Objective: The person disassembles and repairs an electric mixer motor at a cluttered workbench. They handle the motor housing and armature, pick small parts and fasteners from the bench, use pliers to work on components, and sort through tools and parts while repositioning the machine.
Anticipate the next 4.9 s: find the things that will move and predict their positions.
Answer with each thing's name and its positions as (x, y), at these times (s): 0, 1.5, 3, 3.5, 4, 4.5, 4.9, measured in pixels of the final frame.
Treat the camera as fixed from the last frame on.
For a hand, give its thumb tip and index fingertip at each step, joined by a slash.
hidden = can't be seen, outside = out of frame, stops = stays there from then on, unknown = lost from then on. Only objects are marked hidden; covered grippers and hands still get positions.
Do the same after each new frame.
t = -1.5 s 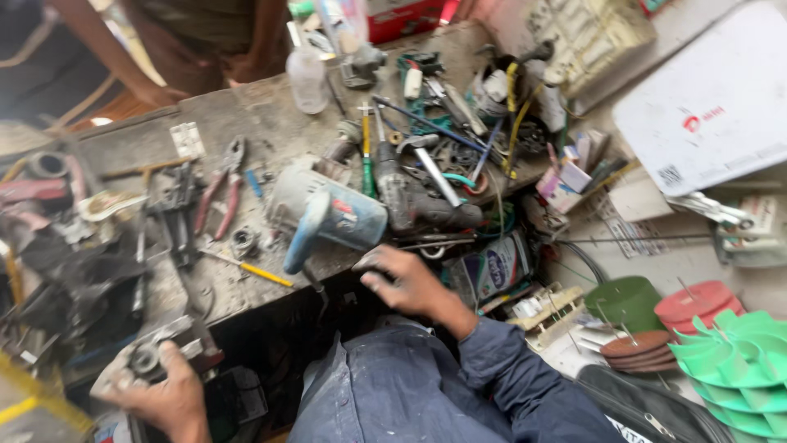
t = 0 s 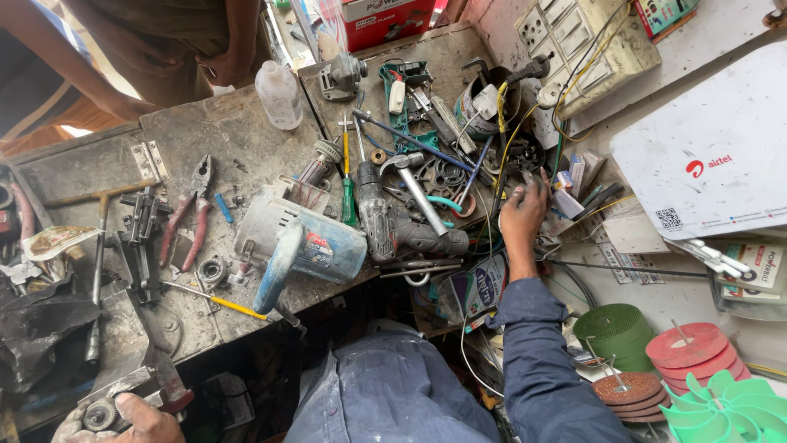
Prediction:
round tin of small parts: (526, 165) (514, 210) outside outside outside outside outside
metal gear housing with bearing: (117, 406) (104, 417) (83, 442) stops
left hand: (127, 402)/(99, 411) (119, 405)/(83, 420) outside/(121, 432) outside/(122, 433) outside/(130, 430) outside/(124, 436) outside/(121, 441)
right hand: (519, 190)/(526, 176) (508, 234)/(519, 237) outside outside outside outside outside

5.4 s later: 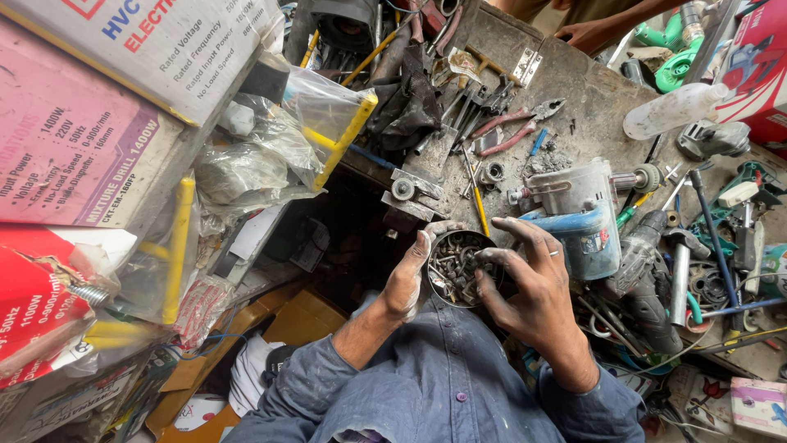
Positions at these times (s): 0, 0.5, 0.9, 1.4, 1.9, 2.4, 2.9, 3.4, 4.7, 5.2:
left hand: (419, 229)/(460, 226) (422, 228)/(462, 225) (424, 227)/(462, 224) (434, 230)/(472, 231) (435, 230)/(471, 229) (435, 230)/(471, 232) (438, 233)/(471, 229) (435, 236)/(469, 235) stops
right hand: (481, 274)/(485, 254) (489, 265)/(493, 245) (490, 268)/(493, 249) (491, 293)/(484, 283) (480, 305)/(471, 286) (480, 272)/(484, 253) (469, 289)/(475, 270) (476, 273)/(488, 256) (480, 297)/(477, 280) (474, 286)/(473, 268)

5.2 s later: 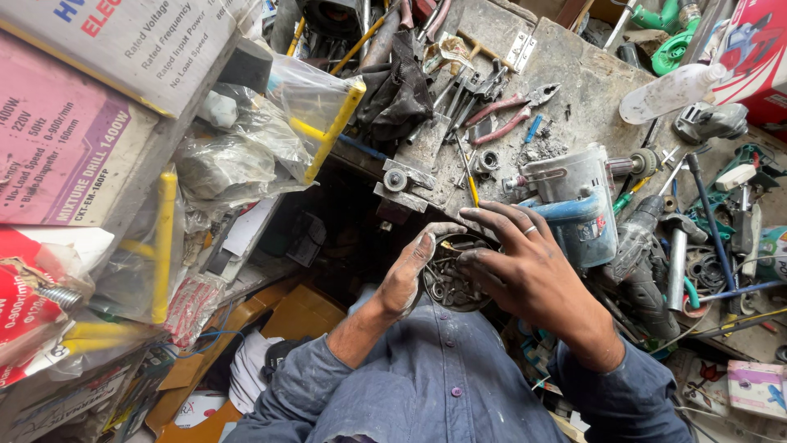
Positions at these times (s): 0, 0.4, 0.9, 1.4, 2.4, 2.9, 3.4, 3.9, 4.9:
round tin of small parts: (457, 271) (457, 270) (459, 252) (458, 244) (462, 253) (465, 254) (466, 256) stops
left hand: (425, 232)/(463, 229) (423, 230)/(462, 229) (428, 228)/(454, 210) (422, 229)/(441, 204) (432, 238)/(452, 214) (432, 237)/(456, 214) (433, 238)/(456, 214) (437, 241)/(460, 219) (437, 235)/(462, 223)
right hand: (467, 277)/(466, 259) (481, 282)/(474, 257) (463, 280)/(458, 257) (452, 280)/(460, 246) (461, 276)/(472, 252) (471, 281)/(478, 282) (478, 280)/(483, 286) (484, 276)/(495, 283) (498, 255)/(515, 258)

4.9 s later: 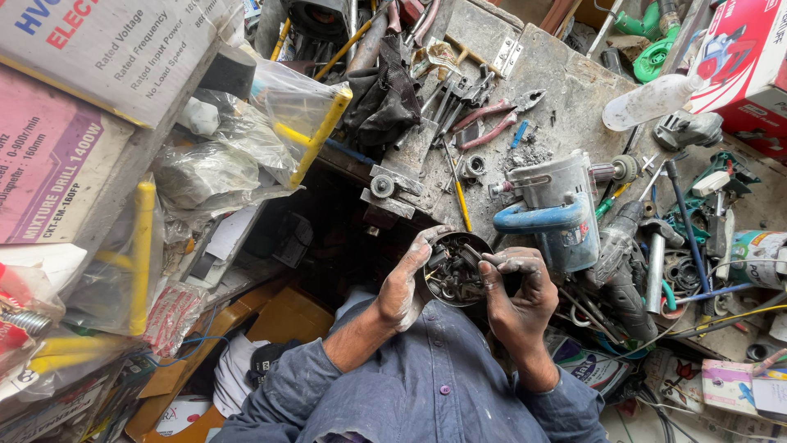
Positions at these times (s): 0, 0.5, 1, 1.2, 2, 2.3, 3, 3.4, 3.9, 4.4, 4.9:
round tin of small parts: (457, 268) (459, 263) (467, 274) (473, 284) (475, 286) (481, 291) (497, 290) (498, 268) (540, 260) (623, 275) outside
left hand: (424, 244)/(449, 232) (426, 244)/(449, 230) (426, 246)/(452, 233) (426, 241)/(453, 228) (422, 235)/(448, 227) (426, 237)/(452, 226) (440, 235)/(465, 226) (436, 234)/(458, 220) (443, 232)/(465, 219) (512, 239)/(519, 226) (579, 198)/(580, 166)
right hand: (485, 265)/(501, 268) (483, 288)/(493, 271) (474, 285)/(480, 264) (448, 292)/(457, 270) (467, 289)/(482, 269) (466, 286)/(475, 265) (474, 278)/(484, 268) (527, 266)/(526, 252) (514, 272)/(521, 254) (531, 291)/(531, 263) (685, 363)/(675, 358)

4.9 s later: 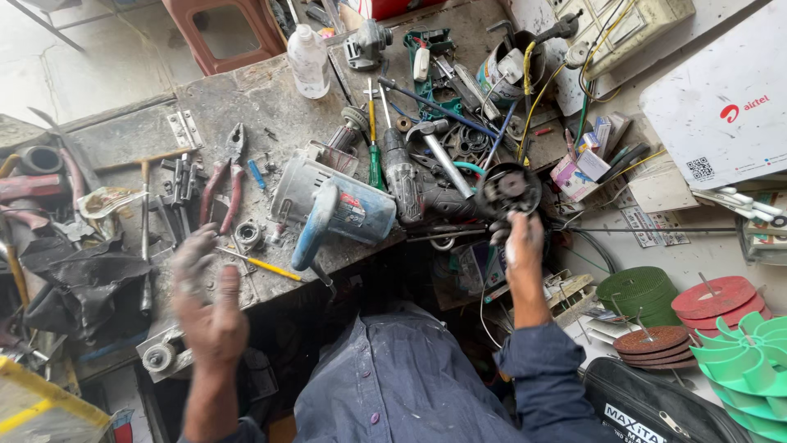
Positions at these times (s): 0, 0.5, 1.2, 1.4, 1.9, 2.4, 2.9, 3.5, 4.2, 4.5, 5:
round tin of small parts: (509, 192) (555, 133) (546, 117) (545, 116) (550, 118) (550, 118) (550, 118) (550, 118) hidden hidden hidden
printed detergent pouch: (487, 267) (487, 267) (487, 267) (487, 267) (487, 267) (526, 253) (525, 252) (520, 250) hidden hidden hidden
left hand: (232, 265)/(214, 236) (230, 283)/(218, 274) (256, 276)/(242, 261) (268, 273)/(254, 257) (315, 285)/(305, 270) (337, 290)/(332, 274) (342, 290)/(337, 274) (340, 287)/(334, 270) (184, 344)/(156, 337) (158, 351)/(75, 367) (138, 342)/(76, 358)
right hand: (514, 214)/(508, 216) (555, 151)/(543, 155) (547, 131)/(567, 127) (549, 132)/(559, 130) (467, 259)/(476, 245) (478, 283)/(491, 259) (476, 279)/(488, 256) (471, 277)/(477, 249) (454, 267)/(463, 256) (357, 201)/(363, 190) (4, 195)/outside

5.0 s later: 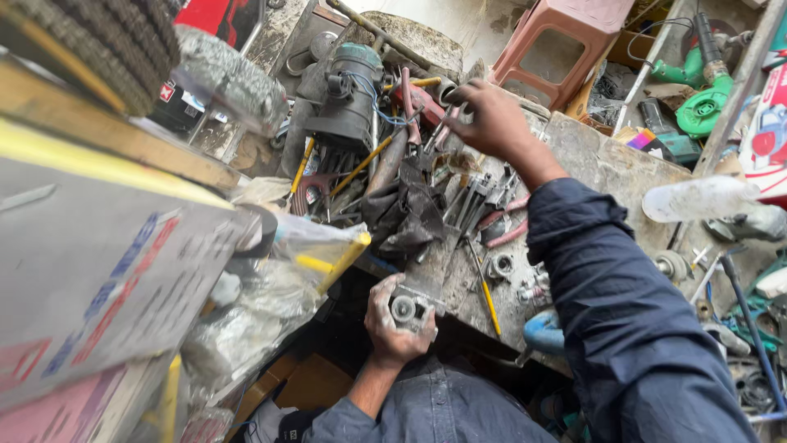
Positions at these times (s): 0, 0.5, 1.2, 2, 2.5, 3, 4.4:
short metal sleeve: (449, 95) (435, 81) (395, 57) (447, 80) (421, 57) (441, 45) (452, 74)
hammer with reddish head: (422, 103) (422, 103) (384, 80) (381, 73) stops
right hand: (447, 123)/(451, 103) (432, 105)/(439, 85) (387, 80)/(396, 52) (439, 84)/(441, 70) (421, 42)/(425, 28) (432, 43)/(426, 38) (447, 78)/(450, 64)

